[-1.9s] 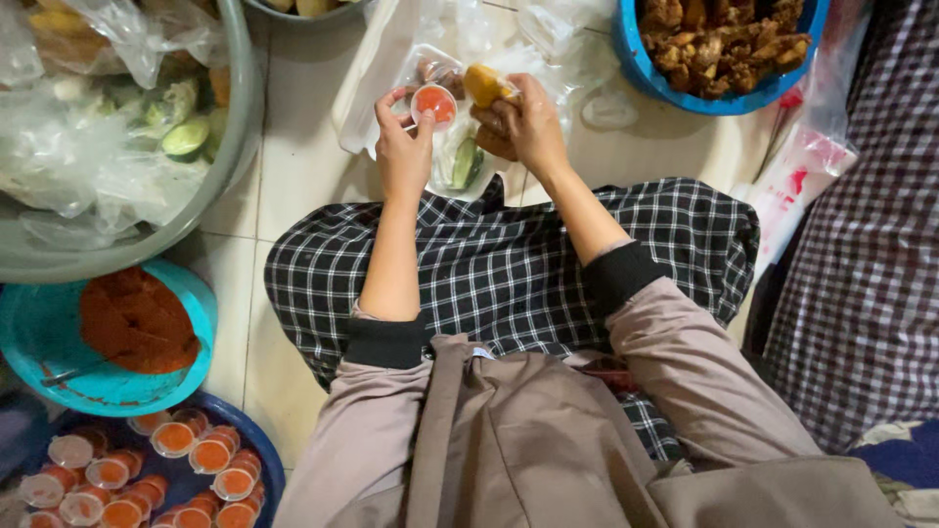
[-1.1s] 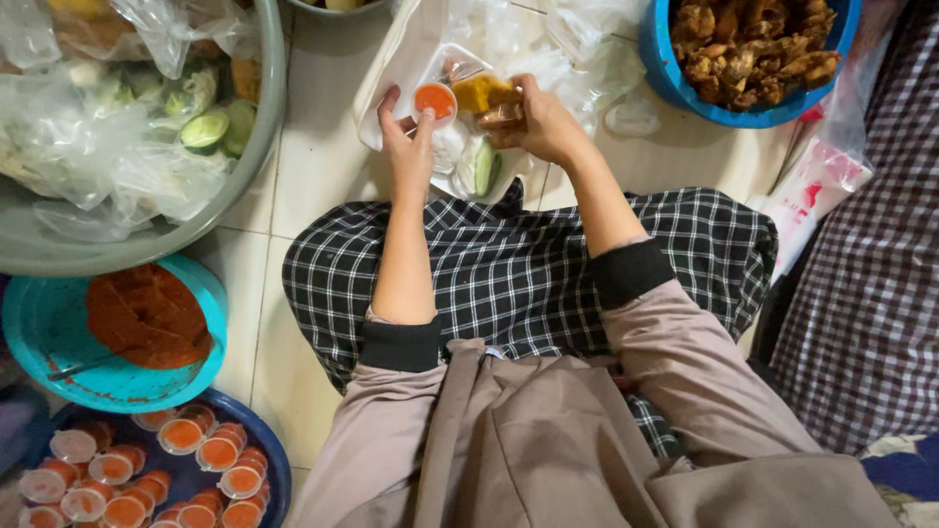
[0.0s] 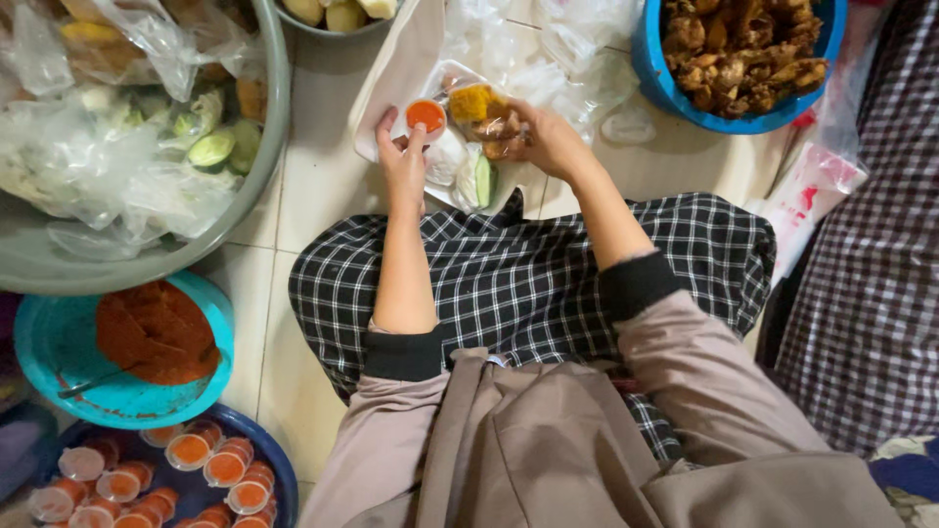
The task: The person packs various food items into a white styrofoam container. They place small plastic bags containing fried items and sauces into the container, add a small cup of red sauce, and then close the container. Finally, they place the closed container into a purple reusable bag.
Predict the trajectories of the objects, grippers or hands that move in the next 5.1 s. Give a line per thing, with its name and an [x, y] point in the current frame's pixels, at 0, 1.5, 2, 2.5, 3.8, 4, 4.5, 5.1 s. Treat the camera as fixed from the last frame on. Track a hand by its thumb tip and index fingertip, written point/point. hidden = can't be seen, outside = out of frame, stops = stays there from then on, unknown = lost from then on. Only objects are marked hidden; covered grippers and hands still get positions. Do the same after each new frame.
small cup of red sauce: [425, 117] [506, 167] [506, 171] [504, 175] [503, 174] [502, 175] [528, 164] [519, 177]
small bag of cucumber and cabbage: [478, 179] [486, 159] [485, 169] hidden [472, 185] [472, 185] [474, 183] [465, 176]
left hand: [422, 127]/[396, 110] [478, 178]/[473, 132] [481, 186]/[478, 143] [481, 204]/[480, 159] [501, 262]/[489, 265] [497, 245]/[484, 246] [464, 198]/[445, 181] [449, 189]/[440, 168]
right hand: [514, 153]/[508, 104] [517, 164]/[518, 142] [507, 177]/[512, 146] [492, 183]/[520, 155] [493, 192]/[513, 160] [493, 196]/[508, 160] [530, 172]/[545, 155] [510, 189]/[533, 159]

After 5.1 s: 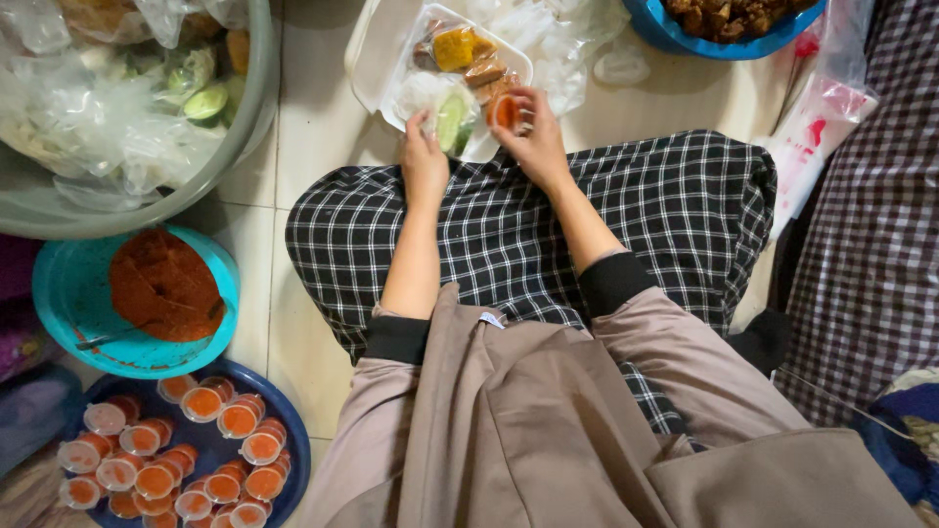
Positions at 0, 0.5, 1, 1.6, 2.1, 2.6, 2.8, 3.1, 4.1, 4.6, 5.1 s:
white styrofoam container: [439, 73] [439, 73] [439, 73] [439, 73] [439, 73] [439, 73] [439, 73] [439, 77] [436, 66] [419, 73] [413, 98]
small cup of red sauce: [506, 113] [492, 109] [495, 114] [487, 113] [484, 115] [482, 117] [473, 110] stops
small bag of cucumber and cabbage: [452, 117] [464, 109] [471, 111] [466, 117] [466, 115] [458, 116] [451, 120] [451, 120] [446, 114] [443, 111] [437, 129]
left hand: [435, 132]/[425, 109] [471, 141]/[442, 93] [473, 148]/[454, 87] [471, 152]/[456, 91] [472, 152]/[454, 89] [462, 145]/[438, 108] [356, 123]/[339, 116] [351, 49]/[375, 21] [406, 106]/[365, 107] [447, 143]/[422, 129] [358, 164]/[346, 144]
right hand: [498, 124]/[520, 90] [488, 124]/[507, 85] [501, 106]/[513, 95] [499, 114]/[508, 102] [500, 110]/[501, 97] [494, 112]/[498, 98] [509, 117]/[520, 108] [484, 138]/[513, 121] [514, 95]/[519, 69] [500, 70]/[504, 53] [442, 162]/[443, 127]

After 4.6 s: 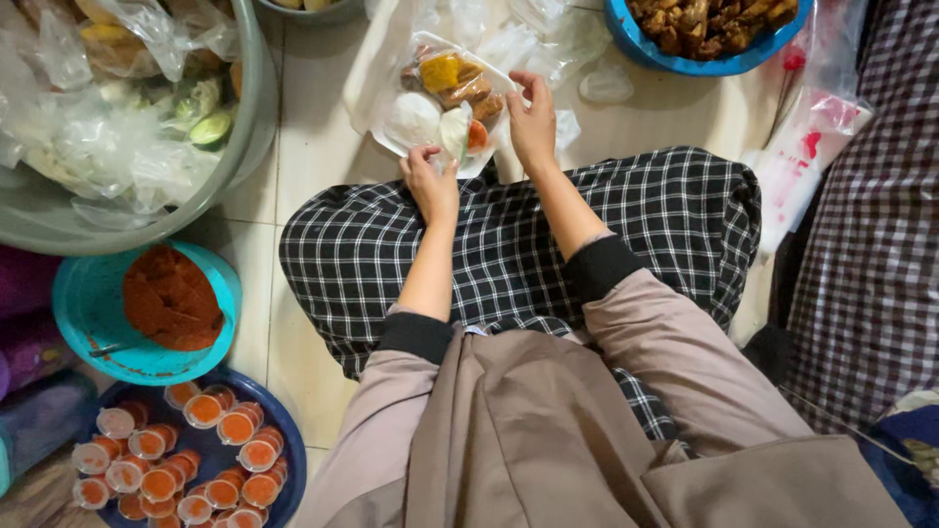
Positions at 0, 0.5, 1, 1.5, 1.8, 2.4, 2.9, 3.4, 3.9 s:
white styrofoam container: [433, 97] [426, 120] [429, 97] [444, 59] [440, 64] [431, 60] [429, 64] [428, 61] [429, 54]
left hand: [457, 164]/[434, 150] [370, 182]/[360, 162] [402, 47]/[389, 3] [489, 84]/[491, 31] [486, 88]/[489, 37] [482, 86]/[482, 31] [478, 92]/[479, 36] [478, 88]/[479, 35] [459, 136]/[429, 88]
right hand: [510, 95]/[514, 79] [452, 182]/[454, 148] [480, 127]/[484, 118] [512, 109]/[512, 103] [502, 107]/[500, 104] [498, 103]/[498, 100] [495, 108]/[494, 103] [495, 109]/[498, 102] [474, 91]/[473, 71]

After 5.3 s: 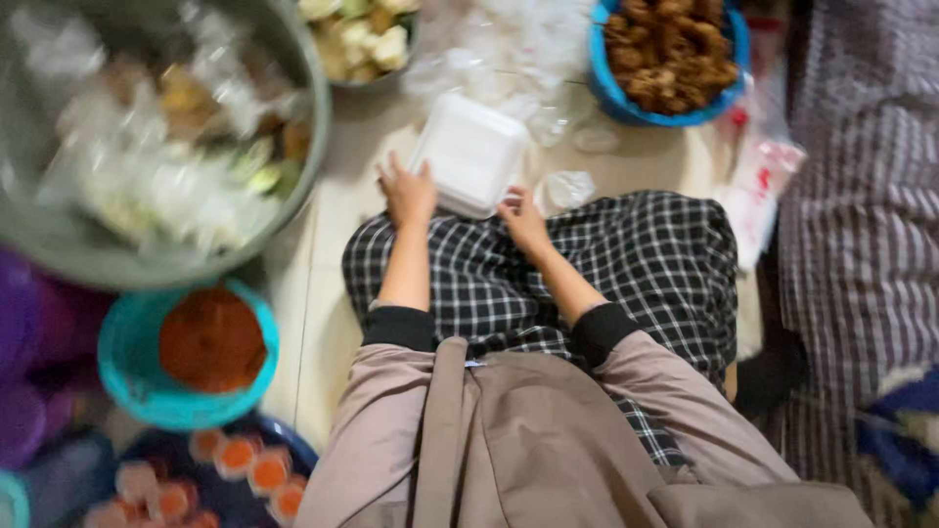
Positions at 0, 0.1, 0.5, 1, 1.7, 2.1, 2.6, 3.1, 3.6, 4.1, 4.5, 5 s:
white styrofoam container: [467, 155] [472, 159] [492, 160] [562, 158] [547, 238] [479, 276] [473, 197] [494, 110] [480, 105] [476, 94] [482, 78] [507, 23]
left hand: [430, 166]/[393, 153] [430, 155]/[401, 149] [484, 162]/[454, 164] [565, 174]/[553, 174] [531, 243]/[525, 226] [442, 286]/[449, 266] [445, 254]/[433, 214] [491, 126]/[484, 127] [491, 122]/[434, 131] [546, 92]/[543, 49] [559, 71]/[561, 48] outside
right hand: [500, 208]/[512, 190] [501, 211]/[513, 194] [534, 196]/[559, 181] [623, 201]/[631, 213] [616, 268]/[597, 258] [546, 279]/[542, 258] [546, 224]/[530, 210] [640, 157]/[625, 155] [662, 163]/[660, 166] [678, 158]/[678, 158] [677, 149]/[690, 152] [754, 89]/[768, 87]

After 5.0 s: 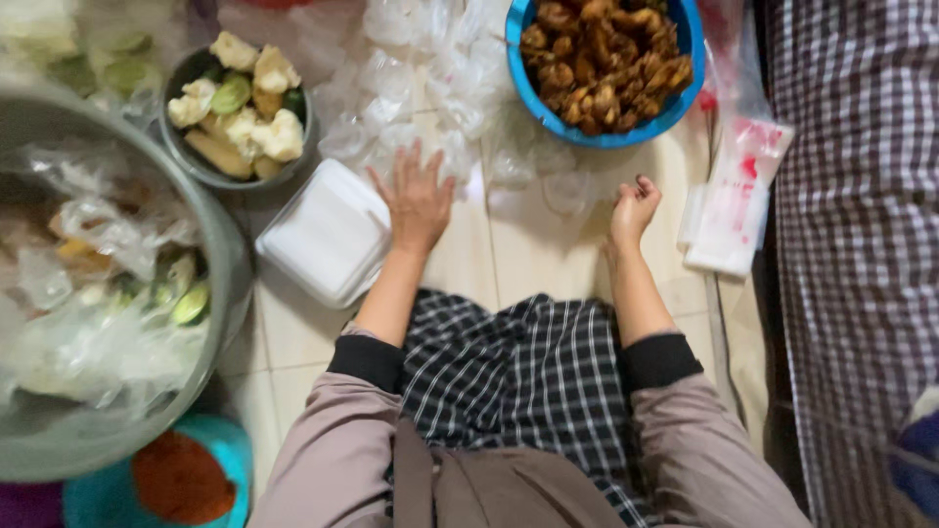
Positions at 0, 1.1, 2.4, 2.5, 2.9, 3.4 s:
left hand: [450, 180]/[437, 152] [433, 84]/[438, 67] outside outside unknown
right hand: [620, 185]/[637, 175] [440, 84]/[430, 83] outside outside outside outside

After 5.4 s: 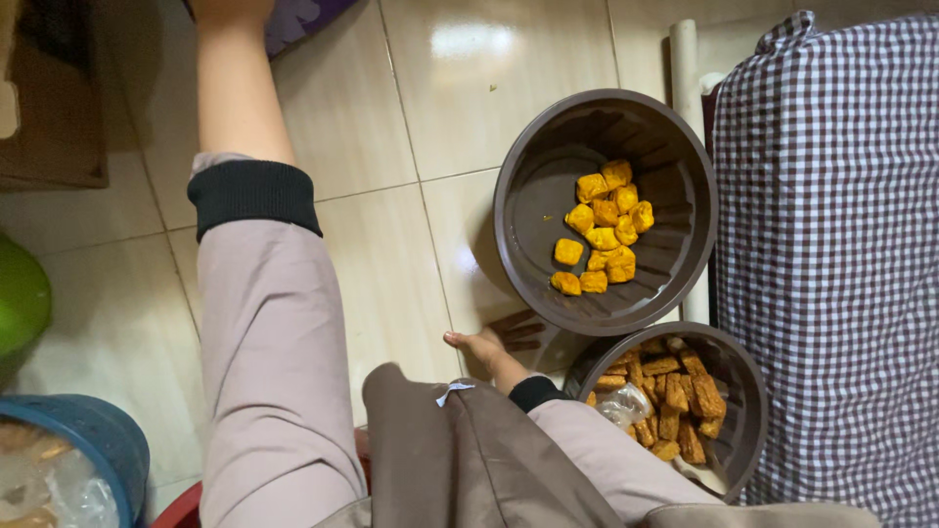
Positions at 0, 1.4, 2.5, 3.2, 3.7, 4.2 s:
right hand: [442, 335]/[447, 341] [451, 331]/[458, 336] [438, 342]/[436, 344] [453, 324]/[448, 326] [395, 213]/[419, 175] [349, 164]/[337, 161]

